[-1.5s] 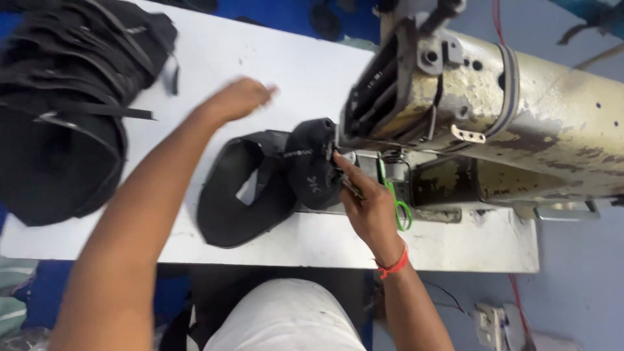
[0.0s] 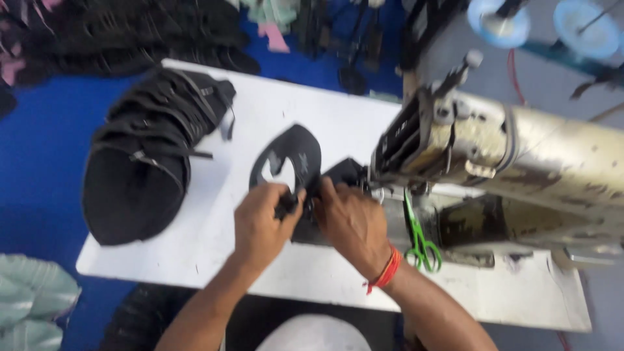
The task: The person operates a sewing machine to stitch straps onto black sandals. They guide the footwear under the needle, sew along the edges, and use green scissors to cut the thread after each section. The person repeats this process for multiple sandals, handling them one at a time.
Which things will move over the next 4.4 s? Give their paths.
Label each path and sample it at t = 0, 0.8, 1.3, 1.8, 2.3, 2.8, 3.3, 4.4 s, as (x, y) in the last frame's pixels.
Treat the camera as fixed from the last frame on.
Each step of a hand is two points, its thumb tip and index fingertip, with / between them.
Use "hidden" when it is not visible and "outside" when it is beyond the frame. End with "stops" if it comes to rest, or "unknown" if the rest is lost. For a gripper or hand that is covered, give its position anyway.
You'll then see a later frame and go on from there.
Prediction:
black sandal upper with white logo: (290, 166) (276, 68) hidden hidden hidden hidden hidden hidden
black sandal upper with white logo: (338, 177) (338, 177) (338, 177) (338, 177) (338, 177) (338, 177) (338, 177) (324, 187)
small metal thread snips: hidden (362, 285) (359, 288) (356, 292) (344, 283) (346, 287) (345, 287) hidden
left hand: (302, 195)/(285, 196) (299, 216)/(299, 215) (436, 320)/(446, 311) (342, 244)/(349, 237) (252, 253)/(261, 244) (257, 263)/(264, 251) (310, 266)/(313, 240) (328, 202)/(325, 183)
right hand: (317, 202)/(328, 193) (352, 279)/(358, 276) unknown

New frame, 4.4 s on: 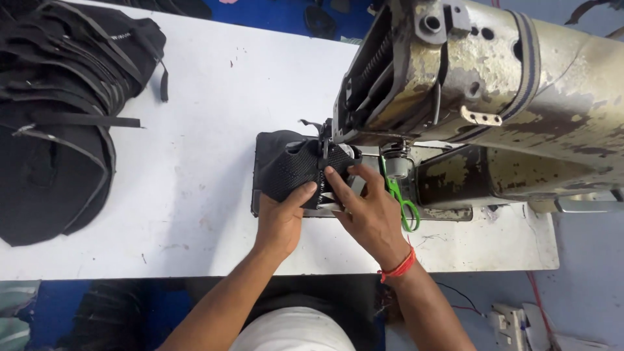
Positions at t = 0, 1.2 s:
black sandal upper with white logo: (302, 174) (297, 129)
left hand: (311, 186)/(305, 162) (313, 143)/(316, 157)
right hand: (339, 206)/(327, 168) (517, 201)/(517, 195)

